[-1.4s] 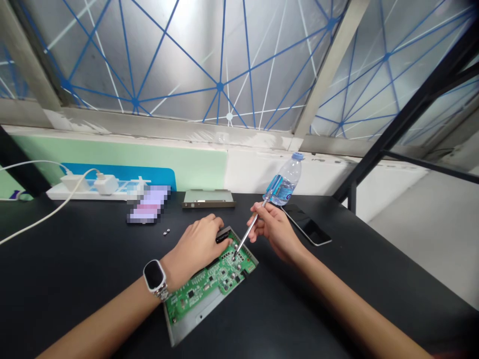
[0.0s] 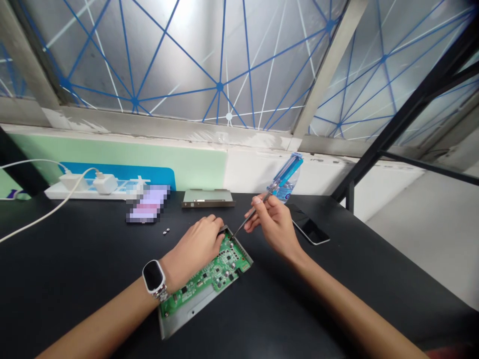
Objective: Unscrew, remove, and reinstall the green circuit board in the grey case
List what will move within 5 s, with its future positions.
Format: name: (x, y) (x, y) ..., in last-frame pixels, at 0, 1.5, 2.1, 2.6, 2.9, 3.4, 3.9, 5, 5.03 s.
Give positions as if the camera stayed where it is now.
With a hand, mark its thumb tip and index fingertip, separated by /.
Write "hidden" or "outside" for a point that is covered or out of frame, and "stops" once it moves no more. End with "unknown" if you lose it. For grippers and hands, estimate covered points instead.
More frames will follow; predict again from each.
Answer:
blue-handled screwdriver: (268, 195) (267, 188) (265, 203) (262, 204) (261, 196) (210, 189) (193, 204) (186, 206) (185, 206)
grey case with green circuit board: (205, 281) (200, 275) (192, 275) (192, 275) (216, 251) stops
left hand: (221, 234)/(221, 234) (219, 233)/(222, 224) (186, 228)/(188, 231) (193, 242)/(194, 240) (214, 228)/(219, 227) (201, 235)/(206, 235) (190, 246)/(187, 253) (186, 279)/(195, 225) (185, 283)/(196, 223)
right hand: (255, 199)/(255, 205) (244, 197)/(238, 209) (254, 201)/(250, 206) (251, 202)/(246, 208) (248, 193)/(243, 198) (198, 196)/(200, 207) (179, 218)/(179, 231) (172, 225)/(175, 231) (172, 224)/(174, 229)

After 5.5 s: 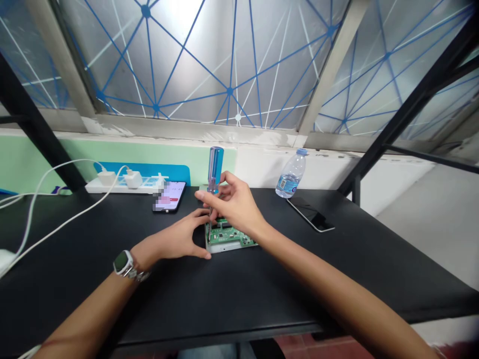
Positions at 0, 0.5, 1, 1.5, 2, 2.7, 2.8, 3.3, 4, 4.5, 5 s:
blue-handled screwdriver: (213, 192) (210, 193) (208, 196) (211, 196) (210, 196) (289, 180) (287, 186) (284, 194) (282, 197) stops
left hand: (210, 257)/(216, 220) (220, 240)/(220, 218) (215, 254)/(220, 215) (215, 256)/(218, 214) (216, 256)/(217, 212) (231, 213)/(230, 202) (247, 211)/(244, 202) (248, 212)/(247, 212) (253, 212)/(249, 211) (249, 211)/(247, 212) (248, 210)/(246, 213)
right hand: (200, 193)/(213, 189) (200, 192)/(219, 195) (198, 200)/(209, 192) (202, 200)/(213, 194) (204, 207)/(212, 208) (288, 173)/(287, 179) (292, 179)/(292, 184) (288, 186)/(287, 191) (286, 188)/(285, 192) (285, 189)/(282, 193) (283, 189)/(281, 194)

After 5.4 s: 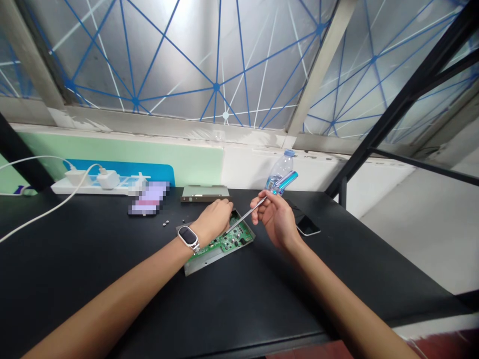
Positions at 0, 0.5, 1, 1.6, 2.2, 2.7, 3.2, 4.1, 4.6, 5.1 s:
blue-handled screwdriver: (263, 200) (264, 200) (265, 199) (261, 201) (256, 201) (239, 199) (244, 196) (247, 197) (246, 190) (229, 151)
grey case with green circuit board: (217, 242) (217, 237) (218, 244) (228, 242) (228, 242) (218, 242) stops
small silver screw: hidden hidden hidden hidden hidden (191, 207) (197, 202) (197, 203) (195, 200) (197, 197)
left hand: (230, 214)/(231, 215) (227, 213)/(229, 217) (221, 211)/(219, 212) (191, 214)/(192, 212) (185, 220)/(185, 222) (191, 209)/(190, 210) (195, 203)/(197, 207) (196, 202)/(197, 205) (195, 200)/(195, 204) (196, 200)/(197, 201)
right hand: (265, 191)/(263, 196) (264, 192)/(261, 197) (268, 190)/(264, 195) (262, 192)/(260, 197) (258, 195)/(258, 201) (239, 192)/(239, 197) (244, 192)/(251, 196) (242, 193)/(248, 196) (240, 189)/(245, 192) (215, 157)/(222, 159)

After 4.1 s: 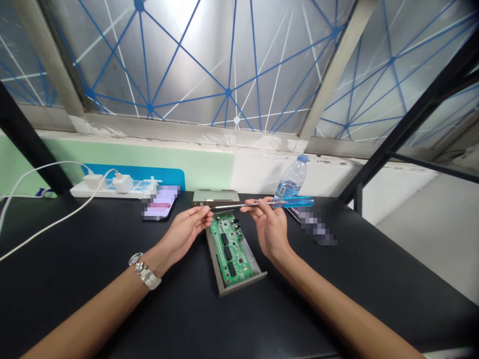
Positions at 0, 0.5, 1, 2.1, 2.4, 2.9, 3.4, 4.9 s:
blue-handled screwdriver: (263, 204) (263, 197) (246, 157) (216, 176) (217, 177) (221, 177) (219, 178) (214, 176)
left hand: (211, 208)/(211, 211) (210, 207)/(210, 210) (211, 207)/(211, 207) (216, 212)/(216, 208) (220, 206)/(213, 205) (218, 207)/(220, 208) (214, 207)/(221, 209) (219, 202)/(221, 203)
right hand: (258, 200)/(265, 203) (257, 196)/(262, 200) (232, 163)/(238, 166) (209, 188)/(215, 192) (210, 189)/(219, 194) (207, 190)/(213, 191) (212, 190)/(205, 187) (212, 189)/(208, 187)

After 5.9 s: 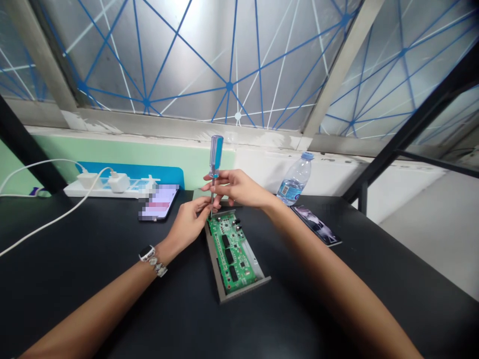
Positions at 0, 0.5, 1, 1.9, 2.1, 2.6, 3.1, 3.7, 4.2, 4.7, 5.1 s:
blue-handled screwdriver: (214, 176) (214, 175) (211, 175) (213, 174) (213, 174) (213, 176) (214, 177) (216, 176) (220, 178) (215, 175) (238, 181)
grey case with green circuit board: (234, 255) (234, 255) (234, 255) (234, 255) (234, 255) (234, 255) (234, 255) (235, 255) (229, 256) (224, 256) (223, 257)
left hand: (216, 206)/(220, 206) (219, 204)/(212, 206) (215, 204)/(218, 203) (215, 204)/(219, 202) (214, 205)/(219, 201) (213, 208)/(219, 205) (211, 215)/(218, 206) (212, 229)/(218, 207) (206, 227)/(215, 208) (207, 221)/(206, 210) (184, 224)/(177, 229)
right hand: (209, 189)/(203, 183) (207, 189)/(214, 190) (208, 188)/(209, 188) (210, 179)/(216, 175) (209, 178)/(221, 175) (209, 177)/(220, 178) (208, 177)/(222, 180) (209, 177)/(223, 182) (213, 177)/(228, 182) (211, 176)/(224, 174) (231, 180)/(239, 175)

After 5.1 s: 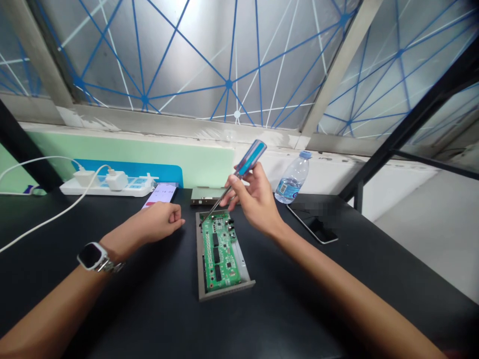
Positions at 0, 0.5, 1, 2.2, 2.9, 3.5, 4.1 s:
blue-handled screwdriver: (237, 179) (257, 207) (254, 212) (258, 210) (260, 208) (263, 207) (254, 169)
small silver screw: hidden (193, 211) (209, 211) (212, 214) (211, 217) (211, 217) (225, 214)
left hand: (183, 222)/(176, 227) (192, 212)/(188, 217) (209, 209)/(205, 219) (210, 216)/(211, 216) (208, 218)/(210, 220) (208, 219)/(210, 220) (222, 214)/(224, 217)
right hand: (231, 178)/(238, 174) (260, 195)/(265, 200) (255, 208)/(262, 210) (261, 205)/(269, 207) (261, 203)/(271, 206) (263, 202)/(274, 202) (247, 168)/(245, 170)

